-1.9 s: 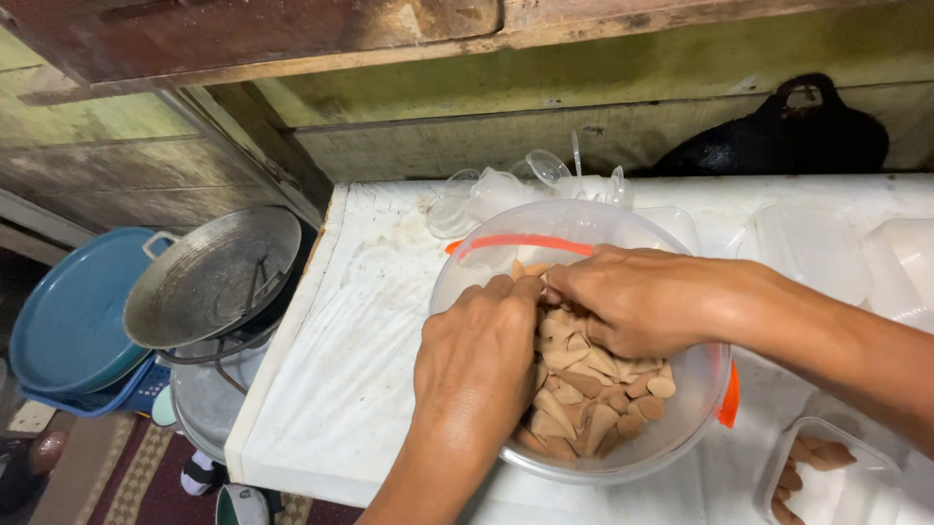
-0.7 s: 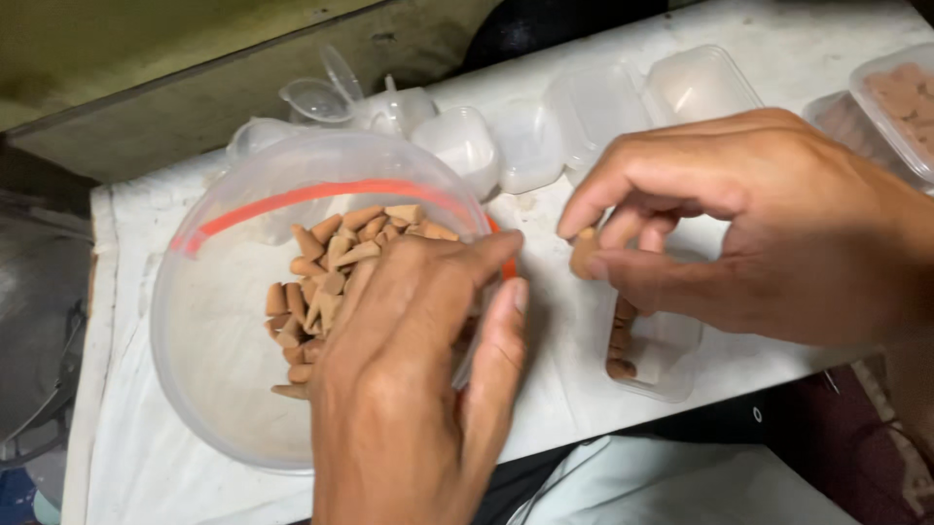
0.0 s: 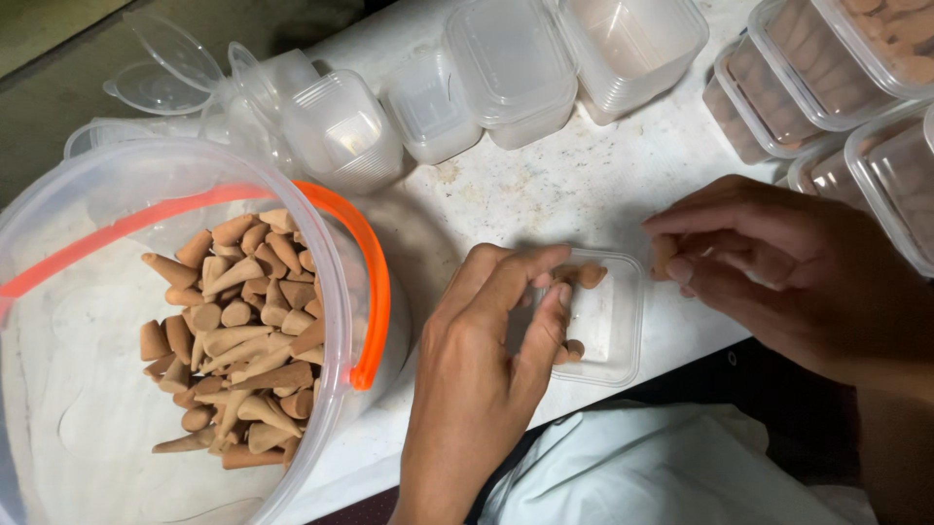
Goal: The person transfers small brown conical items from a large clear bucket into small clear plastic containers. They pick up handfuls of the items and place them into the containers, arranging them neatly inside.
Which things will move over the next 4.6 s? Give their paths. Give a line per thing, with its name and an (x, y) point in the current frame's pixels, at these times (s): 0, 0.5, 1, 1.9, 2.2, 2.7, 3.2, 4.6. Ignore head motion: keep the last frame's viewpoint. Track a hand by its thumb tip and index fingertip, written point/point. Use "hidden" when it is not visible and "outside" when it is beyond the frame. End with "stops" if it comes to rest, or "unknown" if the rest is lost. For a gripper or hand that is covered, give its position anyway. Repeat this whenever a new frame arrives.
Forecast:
brown incense cone: (664, 257) (642, 275) (642, 290) (595, 286) (597, 284) (602, 272) stops
left hand: (559, 293)/(572, 254) (541, 262)/(558, 234) (548, 261)/(569, 243) (532, 287)/(544, 273) (530, 286)/(546, 268) (536, 285)/(550, 281) (552, 280)/(558, 236) (557, 286)/(570, 259)
right hand: (678, 278)/(650, 236) (674, 292)/(657, 253) (666, 307)/(634, 277) (608, 299)/(600, 273) (615, 318)/(616, 280) (614, 296)/(606, 242) (617, 314)/(604, 247) (582, 278)/(566, 240)

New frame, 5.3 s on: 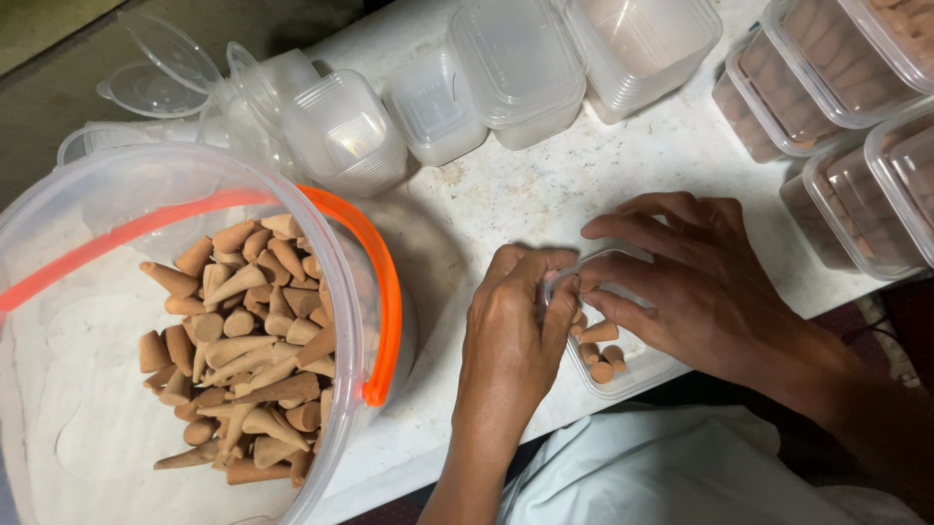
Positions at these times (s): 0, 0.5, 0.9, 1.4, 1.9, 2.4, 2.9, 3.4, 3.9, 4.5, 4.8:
left hand: (567, 280)/(576, 261) (569, 288)/(579, 250) (571, 286)/(580, 248) (556, 320)/(547, 273) (555, 321)/(547, 271) (585, 329)/(557, 264) (586, 335)/(562, 263) (563, 320)/(550, 268) (547, 319)/(530, 265) outside/(65, 449) (126, 387)/(150, 325)
right hand: (592, 295)/(593, 281) (592, 287)/(587, 282) (613, 291)/(591, 282) (656, 343)/(625, 348) (653, 348)/(611, 341) (676, 367)/(613, 356) (656, 353)/(597, 330) (597, 346)/(593, 315) (630, 305)/(614, 284) (346, 386)/(317, 379) (167, 413)/(157, 403)

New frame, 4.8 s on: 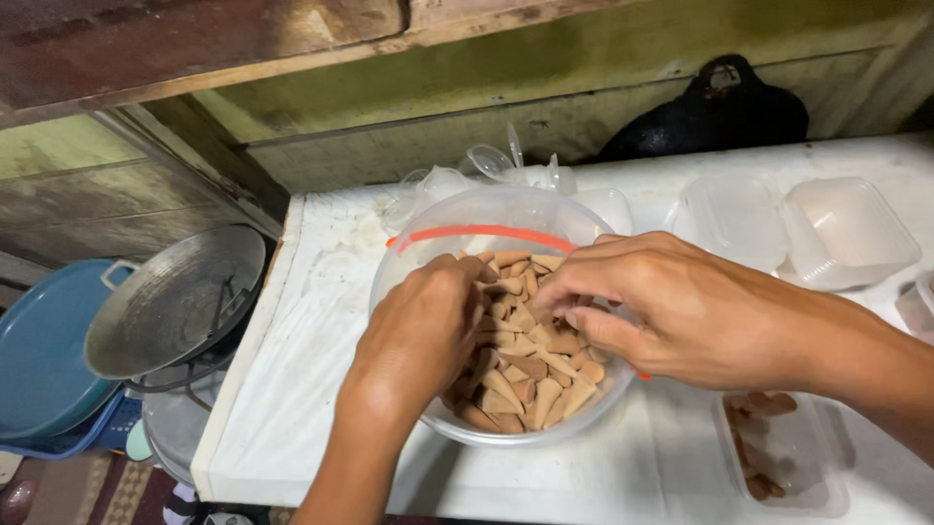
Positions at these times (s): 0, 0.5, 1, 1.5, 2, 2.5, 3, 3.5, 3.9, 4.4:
brown incense cone: hidden hidden (632, 302) (861, 396) (817, 421) (788, 417) (785, 423) (780, 421) (779, 419) hidden
left hand: (474, 313)/(492, 285) (480, 300)/(480, 311) (572, 314)/(580, 285) (887, 443)/(917, 418) (784, 382)/(800, 357) (773, 383)/(792, 355) (777, 378)/(790, 350) (783, 380)/(795, 352) (789, 379)/(797, 351) (853, 426)/(864, 372)
right hand: (572, 321)/(542, 319) (548, 330)/(570, 334) (639, 309)/(627, 308) (876, 420)/(884, 406) (825, 435)/(816, 424) (799, 444)/(796, 423) (774, 438)/(797, 407) (778, 448)/(791, 412) (776, 444)/(791, 413) (803, 370)/(798, 328)

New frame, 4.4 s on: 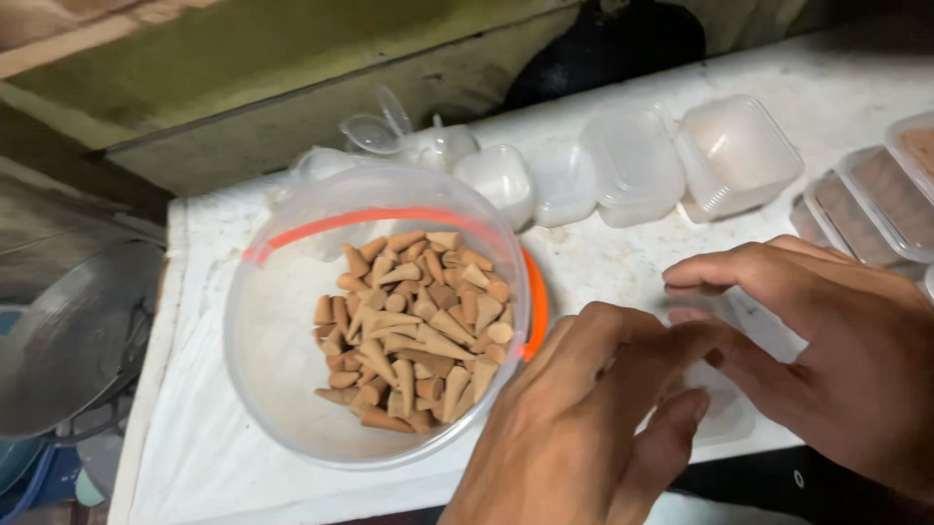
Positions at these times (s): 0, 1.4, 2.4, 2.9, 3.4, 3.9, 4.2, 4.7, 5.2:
small clear plastic container: (711, 372) (711, 372) (711, 372) (689, 383) stops
left hand: (697, 401)/(715, 331) (341, 303)/(349, 295) (709, 393)/(755, 349) (677, 365)/(694, 335) (662, 367)/(667, 331) (661, 371)/(667, 333) (660, 388)/(655, 340) (672, 400)/(637, 328) (669, 399)/(629, 325)
right hand: (679, 322)/(673, 277) (444, 334)/(453, 330) (767, 383)/(743, 363) (732, 429)/(735, 438) (718, 419)/(753, 441) (727, 419)/(743, 435) (715, 419)/(714, 427) (730, 421)/(722, 425) (735, 423)/(730, 424)

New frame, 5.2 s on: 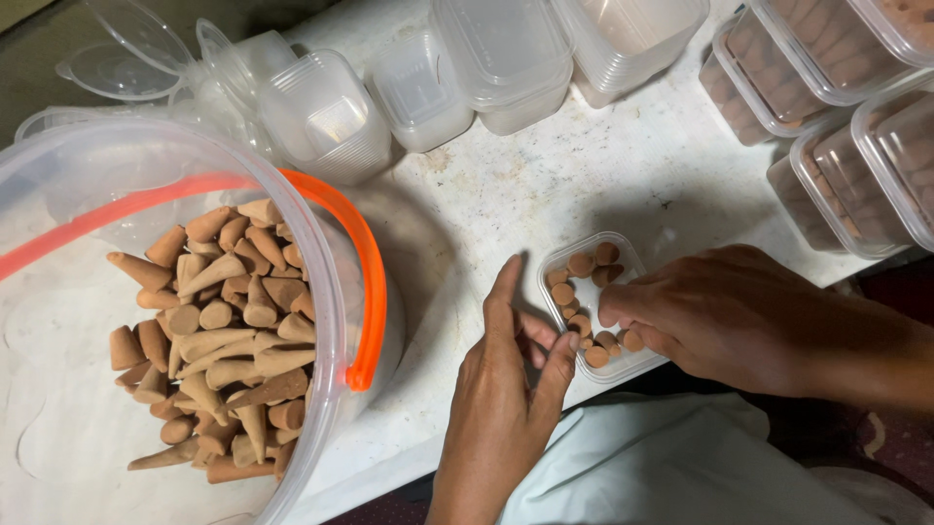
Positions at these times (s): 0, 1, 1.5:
small clear plastic container: (600, 308) (549, 379) (549, 379)
left hand: (573, 340)/(519, 259) outside (52, 368)/(76, 297)
right hand: (653, 333)/(647, 337) (263, 396)/(230, 367) (192, 309)/(185, 331)

